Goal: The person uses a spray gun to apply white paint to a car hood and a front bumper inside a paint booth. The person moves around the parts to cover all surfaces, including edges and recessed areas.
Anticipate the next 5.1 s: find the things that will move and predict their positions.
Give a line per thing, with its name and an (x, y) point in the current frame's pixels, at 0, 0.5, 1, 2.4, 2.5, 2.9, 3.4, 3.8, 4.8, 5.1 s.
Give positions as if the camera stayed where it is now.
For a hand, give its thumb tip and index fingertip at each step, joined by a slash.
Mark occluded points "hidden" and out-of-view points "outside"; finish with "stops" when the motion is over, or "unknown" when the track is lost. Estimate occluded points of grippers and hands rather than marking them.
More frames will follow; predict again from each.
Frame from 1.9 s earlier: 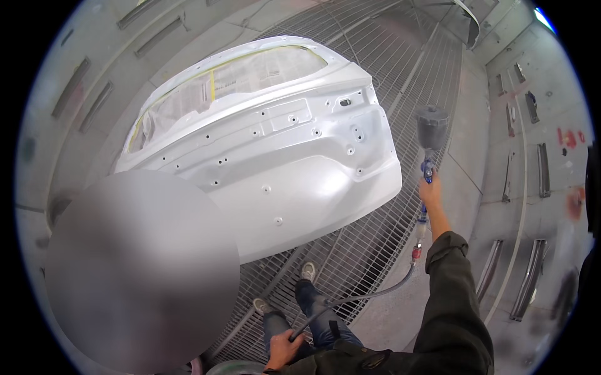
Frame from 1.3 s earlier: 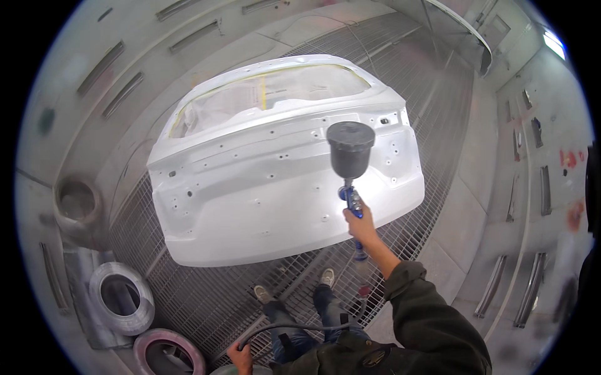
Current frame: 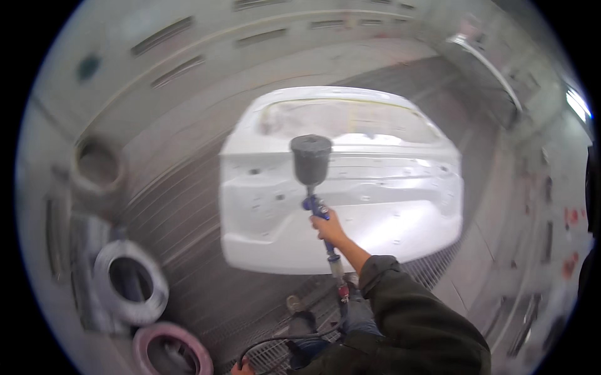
blue spray gun with gray cup: (313, 199) (437, 198) (481, 189) (204, 158) (205, 153) (279, 150) (430, 156) (471, 159) (515, 229) (526, 222)
gray air hose: (282, 338) (384, 308) (430, 271) (221, 314) (221, 311) (264, 318) (389, 292) (441, 258) (452, 309) (457, 288)
left hand: (246, 362)/(240, 360) (347, 319)/(339, 324) (403, 292)/(391, 295) (214, 359)/(218, 363) (214, 356)/(216, 360) (226, 346)/(223, 346) (353, 307)/(347, 308) (423, 286)/(410, 290) (438, 333)/(432, 334) (447, 313)/(442, 315)
right hand: (312, 218)/(311, 212) (436, 209)/(437, 211) (477, 196)/(485, 188) (201, 173)/(210, 164) (204, 167)/(211, 158) (274, 169)/(276, 164) (432, 171)/(433, 173) (469, 165)/(469, 166) (521, 235)/(511, 236) (532, 227)/(524, 228)

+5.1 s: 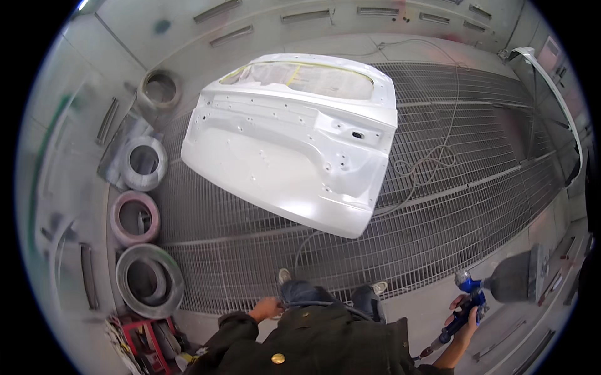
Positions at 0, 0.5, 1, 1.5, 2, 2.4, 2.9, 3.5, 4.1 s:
blue spray gun with gray cup: (476, 289) (530, 232) (521, 125) (479, 51) (420, 15) (360, 4) (330, 21) (400, 83) (307, 54)
gray air hose: (329, 304) (400, 281) (439, 213) (459, 153) (427, 104) (416, 91) hidden hidden hidden
left hand: (283, 311)/(281, 309) (367, 306)/(361, 303) (415, 252)/(410, 254) (470, 179)/(467, 186) (452, 132)/(456, 137) (453, 102)/(457, 109) unknown
right hand: (478, 307)/(466, 297) (536, 244)/(523, 243) (528, 133)/(519, 134) (486, 57)/(480, 57) (427, 19)/(424, 21) (367, 4)/(367, 8) (337, 21)/(338, 25) (399, 76)/(397, 80) (313, 53)/(313, 53)

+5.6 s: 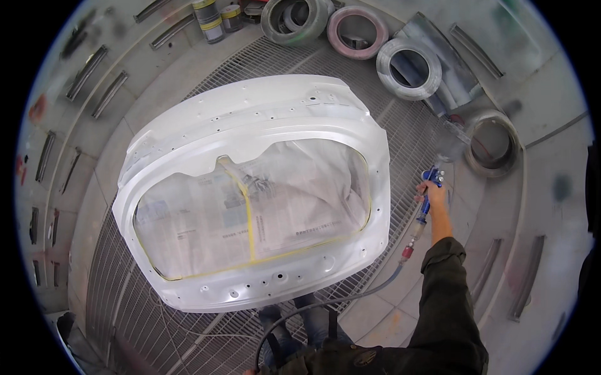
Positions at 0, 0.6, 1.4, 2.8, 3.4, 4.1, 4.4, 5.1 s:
blue spray gun with gray cup: (435, 175) (418, 212) (287, 280) (166, 318) (339, 295) (366, 295) (255, 326) (183, 336)
gray air hose: (319, 304) (283, 309) (249, 346) (231, 373) (295, 356) (304, 362) (256, 369) outside
left hand: (260, 352)/(262, 357) (254, 365)/(256, 369) outside outside outside outside outside outside
right hand: (426, 179)/(424, 182) (411, 215)/(409, 217) (282, 294)/(284, 283) (170, 329)/(175, 327) (334, 308)/(337, 306) (358, 308)/(362, 303) (255, 340)/(257, 323) (187, 345)/(185, 334)

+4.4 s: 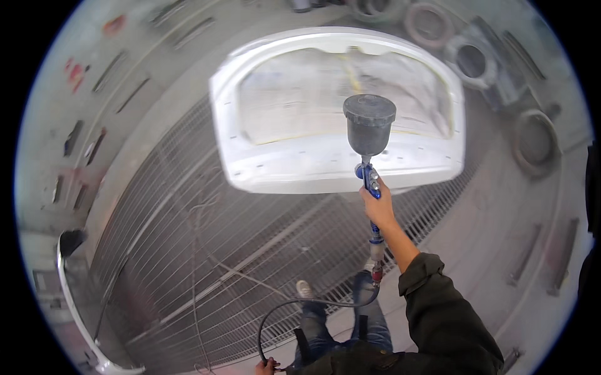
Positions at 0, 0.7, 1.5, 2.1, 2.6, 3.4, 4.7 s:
blue spray gun with gray cup: (367, 171) (243, 215) (446, 208) (486, 193) (471, 196) (309, 171) (204, 49)
gray air hose: (305, 300) (247, 333) (344, 302) (379, 273) (337, 283) (234, 275) (172, 155)
left hand: (269, 358)/(274, 361) outside (296, 356)/(296, 357) (333, 337)/(330, 340) (312, 349)/(308, 353) (239, 338)/(241, 339) (130, 192)/(133, 192)
right hand: (361, 191)/(367, 172) (242, 229)/(246, 214) (439, 217)/(439, 219) (480, 199)/(480, 198) (470, 208)/(463, 204) (295, 183)/(303, 177) (197, 57)/(206, 52)

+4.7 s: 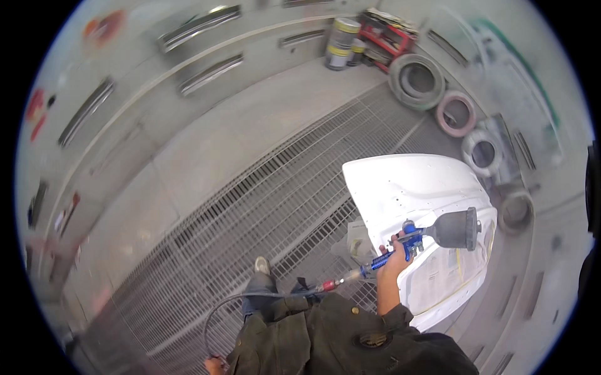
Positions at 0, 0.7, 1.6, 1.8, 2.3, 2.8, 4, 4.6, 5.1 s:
blue spray gun with gray cup: (412, 235) (423, 180) (321, 132) (311, 124) (330, 95) (333, 95) (303, 95) (308, 99) (335, 97)
gray air hose: (249, 294) (266, 147) (307, 97) (318, 99) (335, 72) (339, 76) (330, 80) stops
left hand: (211, 356)/(215, 355) (183, 155)/(189, 155) (317, 55)/(317, 56) (334, 62)/(332, 63) (363, 73)/(360, 75) (366, 77)/(364, 79) (354, 86)/(352, 88) (352, 88)/(350, 89) (354, 83)/(351, 85)
right hand: (396, 242)/(406, 234) (407, 173)/(419, 180) (322, 125)/(323, 134) (312, 115)/(314, 126) (334, 86)/(331, 96) (342, 92)/(337, 97) (313, 92)/(310, 96) (318, 95)/(313, 99) (339, 93)/(336, 100)

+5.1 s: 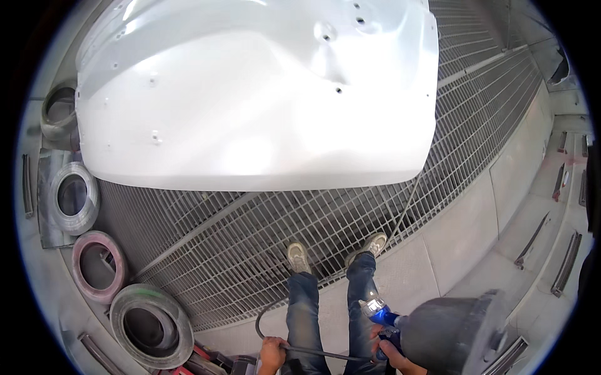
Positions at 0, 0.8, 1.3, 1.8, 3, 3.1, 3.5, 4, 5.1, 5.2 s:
blue spray gun with gray cup: (394, 325) (529, 322) (583, 235) hidden hidden hidden hidden hidden hidden hidden
gray air hose: (324, 353) (371, 357) (475, 285) (530, 197) (533, 165) (530, 171) (525, 171) (527, 181) (511, 188) (511, 187)
left hand: (281, 349)/(287, 346) (318, 360)/(321, 352) (455, 290)/(461, 279) (518, 179)/(516, 176) (535, 190)/(529, 191) (533, 195)/(526, 196) (524, 193)/(517, 194) (523, 205)/(516, 206) (510, 231)/(505, 239) (510, 231)/(505, 239)
right hand: (385, 335)/(385, 321) (509, 353)/(511, 339) (578, 258)/(578, 243) unknown

